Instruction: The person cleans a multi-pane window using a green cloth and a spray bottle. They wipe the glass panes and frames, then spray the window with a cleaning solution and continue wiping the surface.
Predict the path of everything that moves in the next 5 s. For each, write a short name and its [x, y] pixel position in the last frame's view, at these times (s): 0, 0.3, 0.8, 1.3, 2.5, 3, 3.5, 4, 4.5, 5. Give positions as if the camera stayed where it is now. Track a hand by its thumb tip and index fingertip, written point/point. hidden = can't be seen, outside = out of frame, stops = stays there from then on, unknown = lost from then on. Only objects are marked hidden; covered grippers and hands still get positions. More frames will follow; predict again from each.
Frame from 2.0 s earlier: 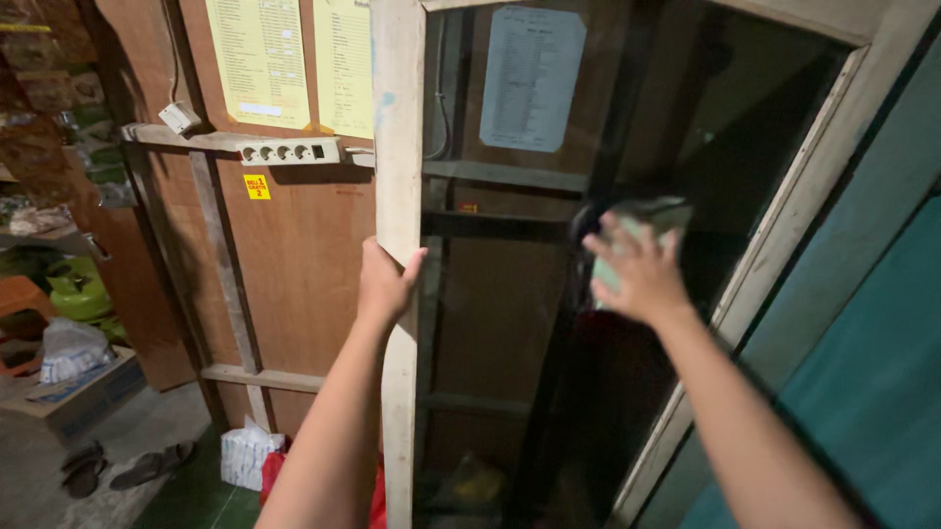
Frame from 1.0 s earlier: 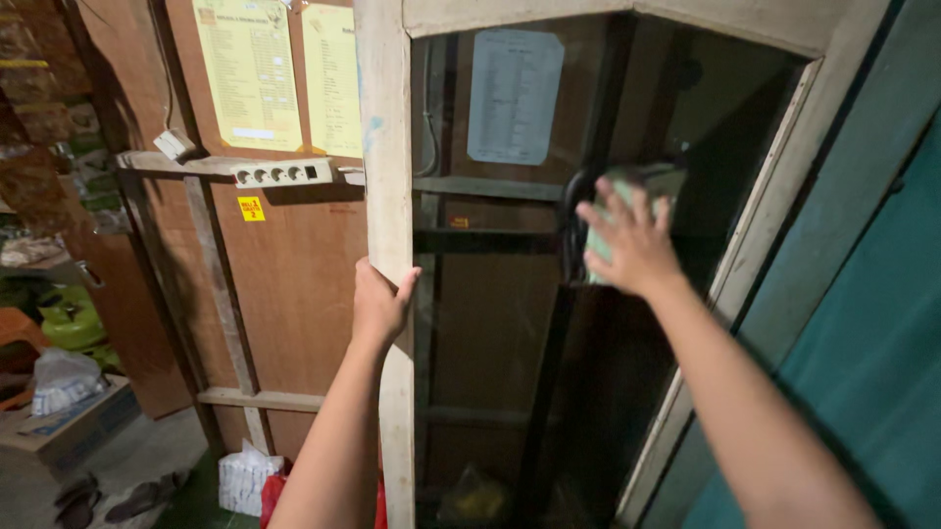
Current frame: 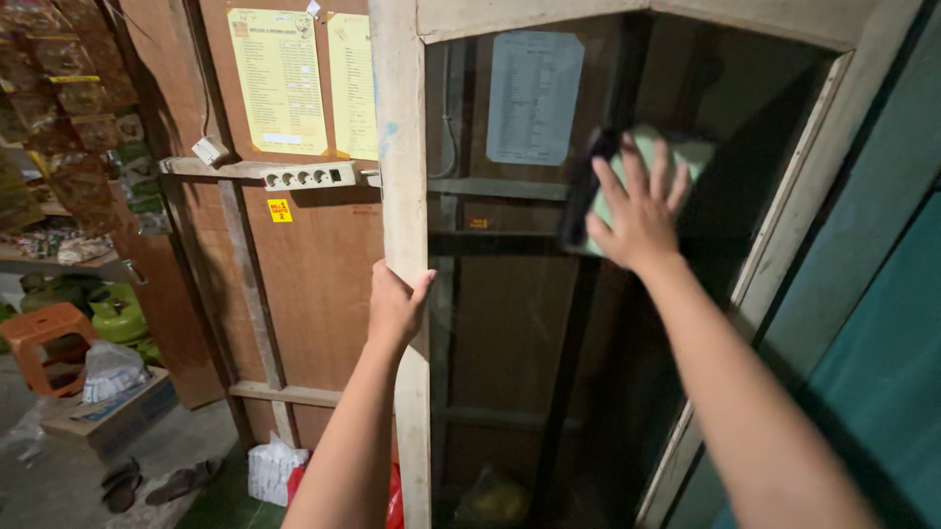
green and black cloth: [635, 191] [525, 193] [648, 222] [512, 199] [679, 238] [602, 182] [699, 247] [550, 258] [634, 247] [499, 289]
white-framed glass window sash: [570, 326] [568, 324] [567, 326] [567, 319] [563, 315] [570, 324] [569, 306] stops
right hand: [593, 218]/[598, 163] [491, 233]/[481, 181] [611, 254]/[604, 202] [490, 242]/[471, 194] [647, 272]/[637, 226] [564, 222]/[557, 167] [661, 277]/[659, 230] [525, 285]/[514, 242] [603, 278]/[596, 233] [482, 323]/[465, 287]

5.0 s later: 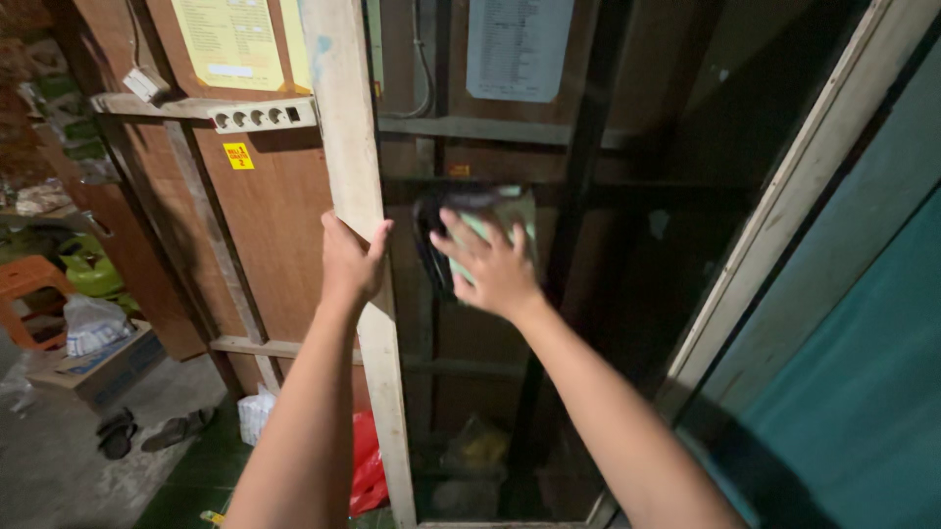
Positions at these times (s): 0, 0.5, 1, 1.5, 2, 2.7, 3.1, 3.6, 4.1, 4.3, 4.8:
green and black cloth: [476, 240] [659, 238] [558, 292] [665, 226] [586, 316] [490, 216] [511, 334] [538, 224] [548, 327] [608, 291] [462, 305]
right hand: [458, 277]/[437, 237] [616, 265]/[620, 220] [538, 317]/[521, 287] [614, 252]/[624, 205] [561, 345]/[552, 312] [449, 256]/[442, 203] [498, 364]/[487, 337] [495, 257]/[503, 208] [526, 355]/[516, 323] [573, 315]/[573, 274] [448, 338]/[429, 298]

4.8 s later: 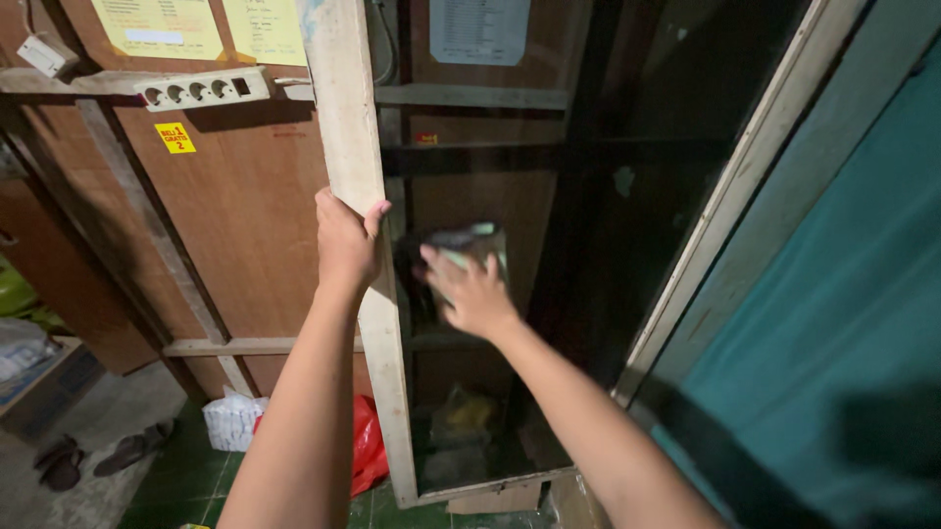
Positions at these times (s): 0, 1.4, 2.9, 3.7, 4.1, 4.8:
green and black cloth: [456, 272] [621, 220] [547, 273] [529, 176] [565, 263] [467, 183]
white-framed glass window sash: [535, 217] [534, 223] [533, 218] [538, 221] [541, 232] [532, 241]
left hand: [386, 202]/[338, 190] [373, 202]/[328, 189] [369, 202]/[328, 195] [367, 198]/[321, 188] [370, 199]/[326, 189] [365, 202]/[318, 192]
right hand: [445, 307]/[421, 268] [578, 246]/[587, 198] [529, 302]/[514, 272] [489, 213]/[484, 159] [546, 295]/[531, 264] [436, 225]/[421, 172]

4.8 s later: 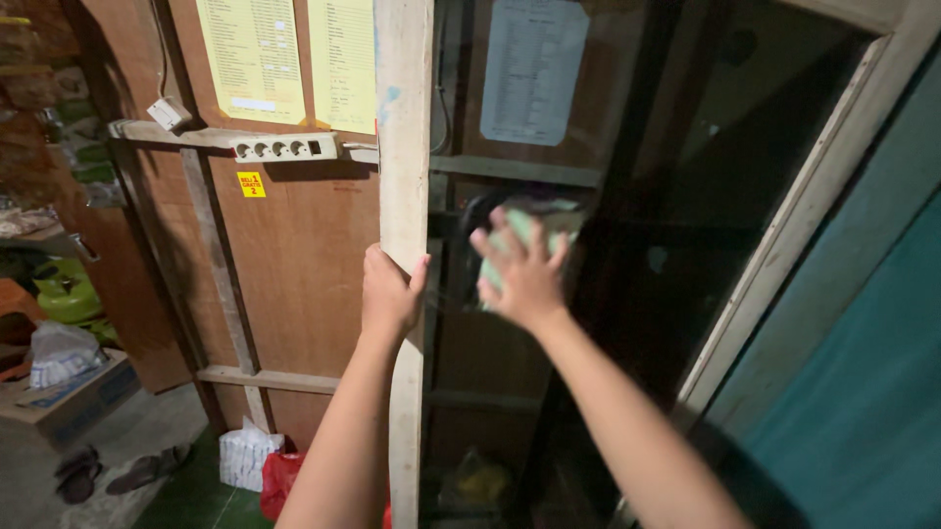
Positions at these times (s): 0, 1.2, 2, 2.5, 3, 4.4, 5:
green and black cloth: [518, 250] [501, 270] [569, 140] [599, 258] [578, 134] [625, 250] [661, 136]
right hand: [485, 285]/[478, 237] [479, 302]/[466, 262] [519, 180]/[523, 116] [574, 294]/[559, 251] [524, 175]/[532, 106] [593, 283]/[583, 239] [606, 165]/[623, 101]

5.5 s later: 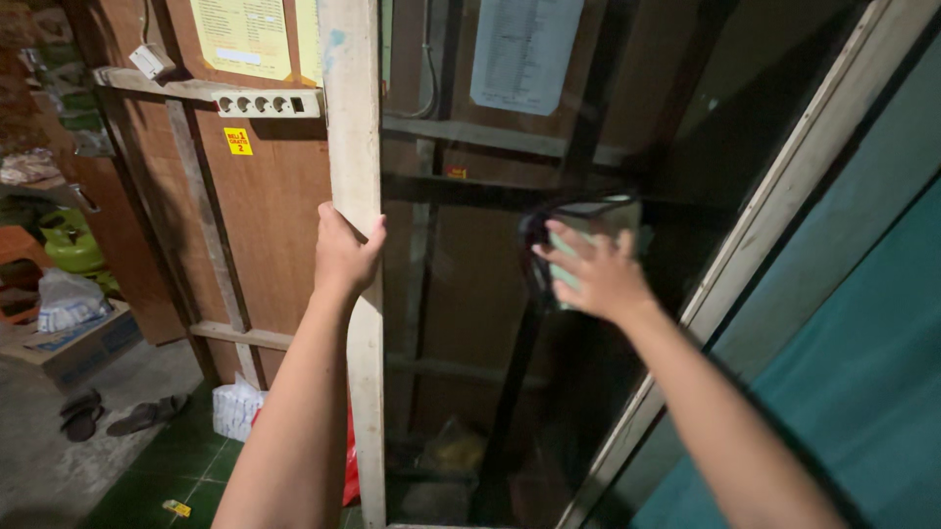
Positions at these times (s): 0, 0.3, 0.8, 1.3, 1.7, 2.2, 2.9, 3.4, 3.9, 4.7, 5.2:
green and black cloth: [579, 250] [659, 173] [492, 188] [621, 215] [494, 201] [591, 307] [495, 328] [596, 243] [451, 310] [538, 245] [577, 342]
white-framed glass window sash: [537, 267] [545, 269] [542, 274] [542, 266] [541, 261] [531, 247] [524, 240] [521, 240] [516, 241] [521, 257] [540, 295]
left hand: [383, 222]/[342, 210] [386, 223]/[349, 211] [391, 224]/[350, 207] [393, 224]/[355, 209] [391, 221]/[356, 205] [382, 267]/[339, 244] [377, 263]/[337, 243] [374, 270]/[334, 248] [374, 270]/[335, 247] [378, 283]/[341, 259] [401, 300]/[383, 298]
right hand: [559, 286]/[542, 245] [611, 203]/[619, 147] [455, 228]/[446, 177] [580, 242]/[587, 196] [454, 237]/[445, 185] [557, 323]/[555, 288] [476, 352]/[459, 324] [554, 264]/[561, 222] [439, 336]/[418, 308] [521, 268]/[503, 238] [592, 329]/[609, 281]

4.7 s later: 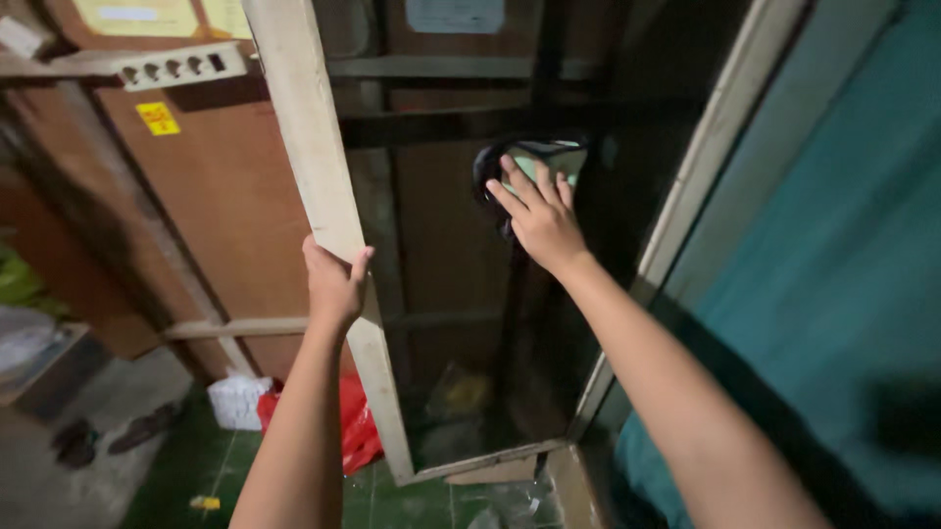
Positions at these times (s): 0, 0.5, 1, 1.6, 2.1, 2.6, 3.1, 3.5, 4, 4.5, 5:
green and black cloth: [529, 184] [584, 276] [711, 380] outside outside outside outside outside outside [883, 526] [865, 480]
white-framed glass window sash: [507, 198] [533, 238] [544, 287] [793, 474] [935, 460] [903, 375] [907, 352] [889, 336] [904, 399] stops
left hand: [367, 250]/[322, 231] [399, 264]/[377, 265] [432, 344]/[436, 324] outside outside outside outside outside outside [801, 434]/[791, 373] [736, 360]/[761, 310]
right hand: [515, 210]/[493, 182] [598, 261]/[610, 209] [766, 365]/[749, 324] outside unknown

